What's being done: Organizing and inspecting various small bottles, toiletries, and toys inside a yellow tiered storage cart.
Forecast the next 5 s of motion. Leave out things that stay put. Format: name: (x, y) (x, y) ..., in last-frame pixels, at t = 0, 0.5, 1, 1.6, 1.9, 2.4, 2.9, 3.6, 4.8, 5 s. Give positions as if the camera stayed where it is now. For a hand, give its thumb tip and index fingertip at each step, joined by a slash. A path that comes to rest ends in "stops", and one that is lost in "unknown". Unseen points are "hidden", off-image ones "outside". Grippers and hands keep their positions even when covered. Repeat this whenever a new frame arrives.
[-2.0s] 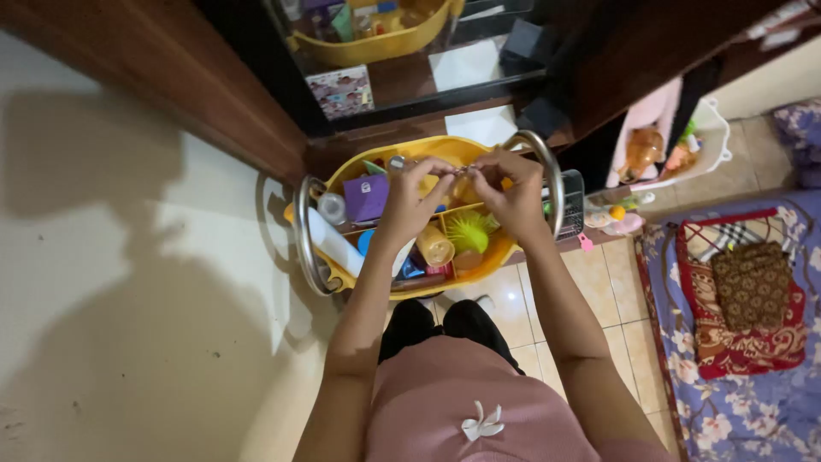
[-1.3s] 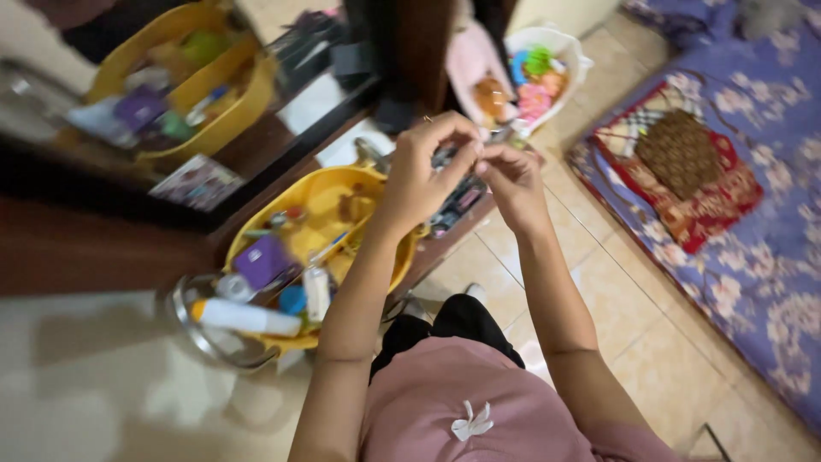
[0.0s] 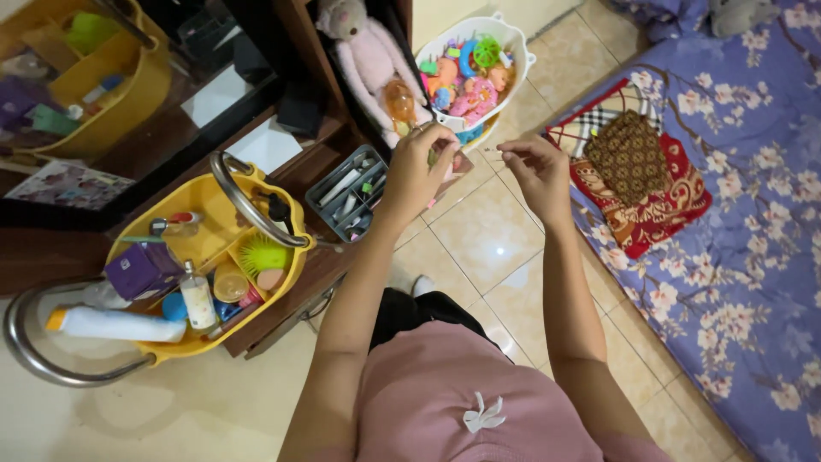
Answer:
small thin silver jewelry piece: (489, 150) (451, 135) (435, 134) (393, 109) (361, 107) hidden hidden hidden hidden hidden
left hand: (457, 144)/(452, 145) (451, 142)/(448, 138) (420, 126)/(417, 124) (383, 107)/(379, 105) (346, 101)/(342, 100) (342, 105)/(339, 100) (339, 107)/(337, 99) (339, 110)/(337, 103) (329, 167)/(308, 141) (235, 226)/(191, 201)
right hand: (507, 154)/(502, 149) (455, 148)/(446, 136) (452, 134)/(447, 129) (401, 101)/(398, 96) (376, 99)/(365, 88) (357, 122)/(350, 94) (364, 112)/(349, 95) (355, 113)/(343, 96) (402, 125)/(392, 112) (343, 160)/(330, 149)

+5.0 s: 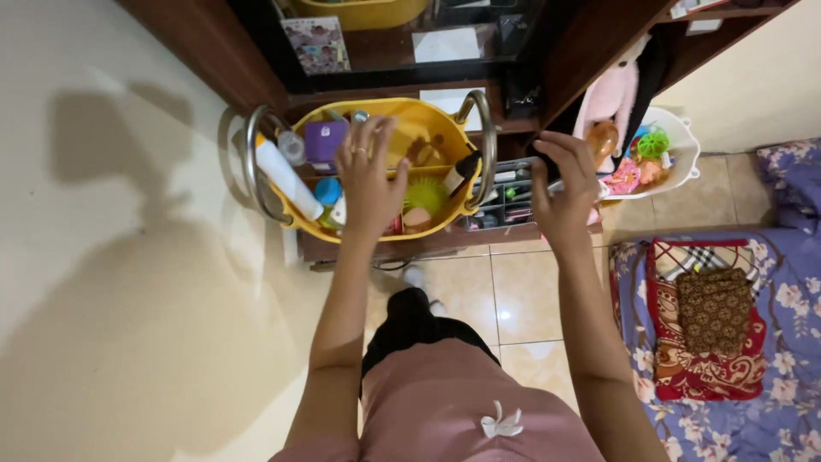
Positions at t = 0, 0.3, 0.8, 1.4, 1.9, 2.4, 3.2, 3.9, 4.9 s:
tan plastic teether ring: (425, 150) (425, 150) (390, 170) (392, 163) (424, 106) (513, 116) (593, 209) (591, 211) (364, 133)
left hand: (403, 158)/(393, 118) (367, 167)/(364, 132) (356, 160)/(356, 121) (361, 150)/(357, 117) (405, 115)/(407, 105) (491, 118)/(498, 115) (552, 194)/(553, 192) (537, 202)/(547, 183) (374, 170)/(375, 151)
right hand: (539, 160)/(541, 144) (404, 154)/(399, 143) (390, 176)/(389, 168) (402, 158)/(401, 157) (431, 123)/(439, 114) (520, 144)/(536, 117) (588, 230)/(596, 215) (588, 224)/(596, 212) (408, 151)/(405, 140)

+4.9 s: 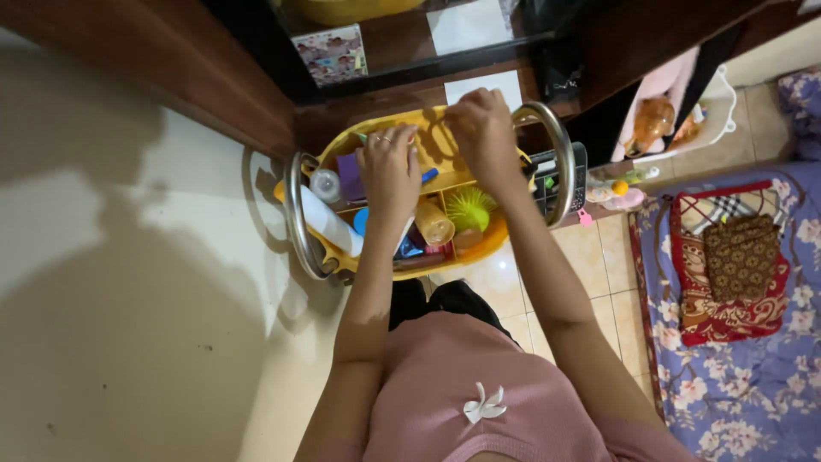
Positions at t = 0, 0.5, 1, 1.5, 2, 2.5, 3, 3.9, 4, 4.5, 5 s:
tan plastic teether ring: (440, 135) (442, 142) (431, 155) stops
slim white tube with blue cap: (427, 176) (427, 176) (427, 176) (433, 180) (433, 133) (431, 133) (432, 130) (403, 141) stops
clear spray bottle with white label: (405, 234) (405, 234) (405, 234) (405, 234) (405, 234) (405, 234) (405, 234) (405, 234) (405, 234) (384, 206) (381, 215)
left hand: (414, 150)/(413, 128) (409, 156)/(415, 126) (403, 153)/(411, 125) (403, 156)/(410, 129) (399, 161)/(405, 133) (401, 162)/(406, 134) (400, 160)/(404, 131) (401, 155)/(403, 120) (399, 159)/(398, 123) (383, 220)/(369, 189) (387, 233)/(367, 204)
right hand: (452, 124)/(448, 113) (456, 133)/(453, 128) (434, 168)/(430, 162) (435, 185)/(436, 165) (437, 138)/(437, 120) (432, 140)/(429, 121) (429, 138)/(428, 122) (429, 136)/(427, 103) (428, 136)/(422, 104) (410, 181)/(403, 163) (391, 205)/(395, 181)

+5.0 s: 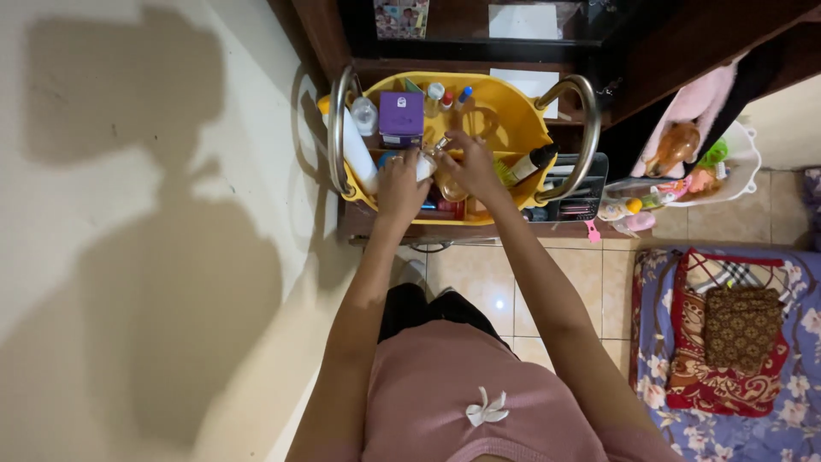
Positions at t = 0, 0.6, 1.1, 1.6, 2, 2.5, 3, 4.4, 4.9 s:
clear spray bottle with white label: (427, 163) (422, 167) (449, 138) (459, 85) (441, 110) (436, 112) hidden (409, 137) (409, 137)
clear bottle with pink cap: (635, 222) (635, 222) (635, 222) (635, 222) (635, 222) (635, 222) (635, 222) (644, 235) (623, 240)
left hand: (429, 181)/(417, 149) (429, 182)/(414, 151) (462, 149)/(446, 106) (446, 99)/(438, 66) (413, 132)/(424, 99) (404, 139)/(439, 110) (418, 130)/(435, 86) (629, 241)/(660, 222) (625, 246)/(656, 227)
right hand: (439, 155)/(447, 134) (434, 158)/(435, 138) (465, 144)/(462, 113) (449, 108)/(465, 60) (434, 127)/(444, 94) (428, 130)/(438, 95) (436, 131)/(447, 77) (638, 238)/(671, 227) (619, 241)/(646, 226)

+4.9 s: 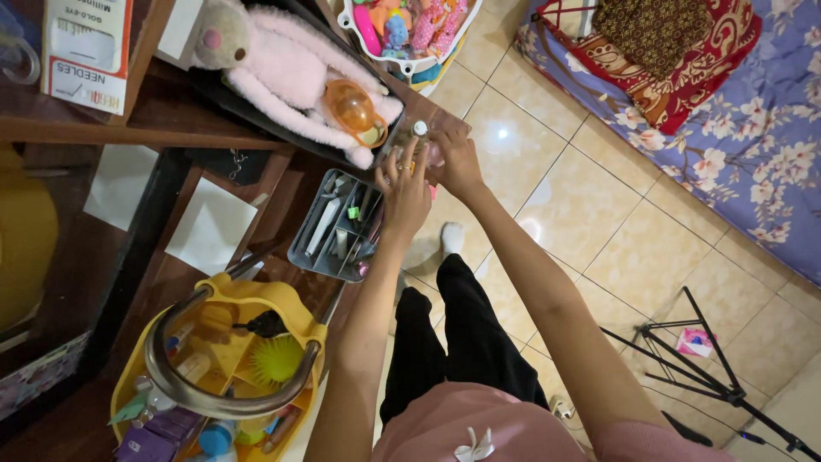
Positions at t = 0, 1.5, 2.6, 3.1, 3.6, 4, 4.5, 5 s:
clear bottle with pink cap: (434, 154) (86, 401) (192, 335) (191, 340) (197, 329) stops
left hand: (425, 183)/(422, 145) outside (143, 421)/(107, 396) (143, 420)/(104, 399) (148, 419)/(108, 397) (122, 430)/(60, 425) (284, 290)/(249, 269) (413, 146)/(404, 109)
right hand: (426, 168)/(428, 134) outside (178, 384)/(140, 371) (172, 392)/(136, 384) (179, 384)/(139, 376) (132, 418)/(62, 418) (336, 205)/(317, 188) (457, 119)/(463, 91)

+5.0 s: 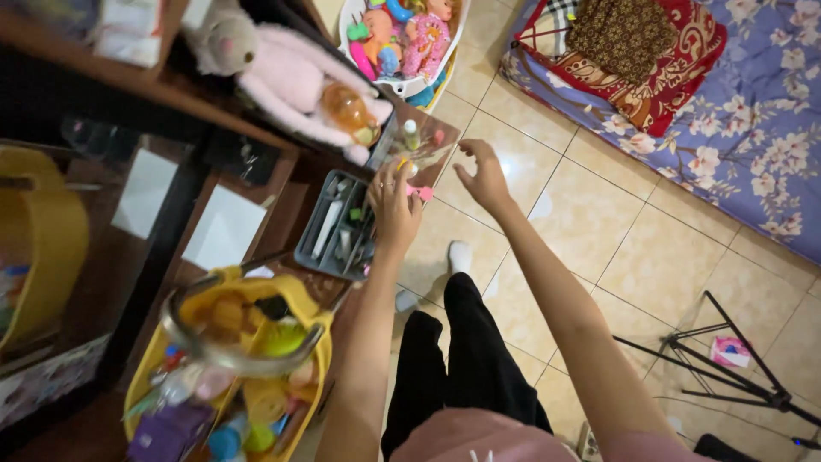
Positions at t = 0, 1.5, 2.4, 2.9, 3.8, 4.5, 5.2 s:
small red cosmetic tube: (436, 137) (352, 286) (194, 357) (219, 333) hidden hidden hidden
yellow-green bottle with white cap: (409, 135) hidden hidden hidden hidden (372, 241) (380, 252)
left hand: (415, 193)/(406, 161) (298, 445)/(273, 442) outside outside outside (359, 307)/(344, 277) (345, 358)/(303, 325)
right hand: (455, 167)/(460, 142) (324, 383)/(322, 361) (123, 456)/(111, 455) (154, 402)/(152, 398) outside (375, 271)/(376, 241) (361, 299)/(362, 268)

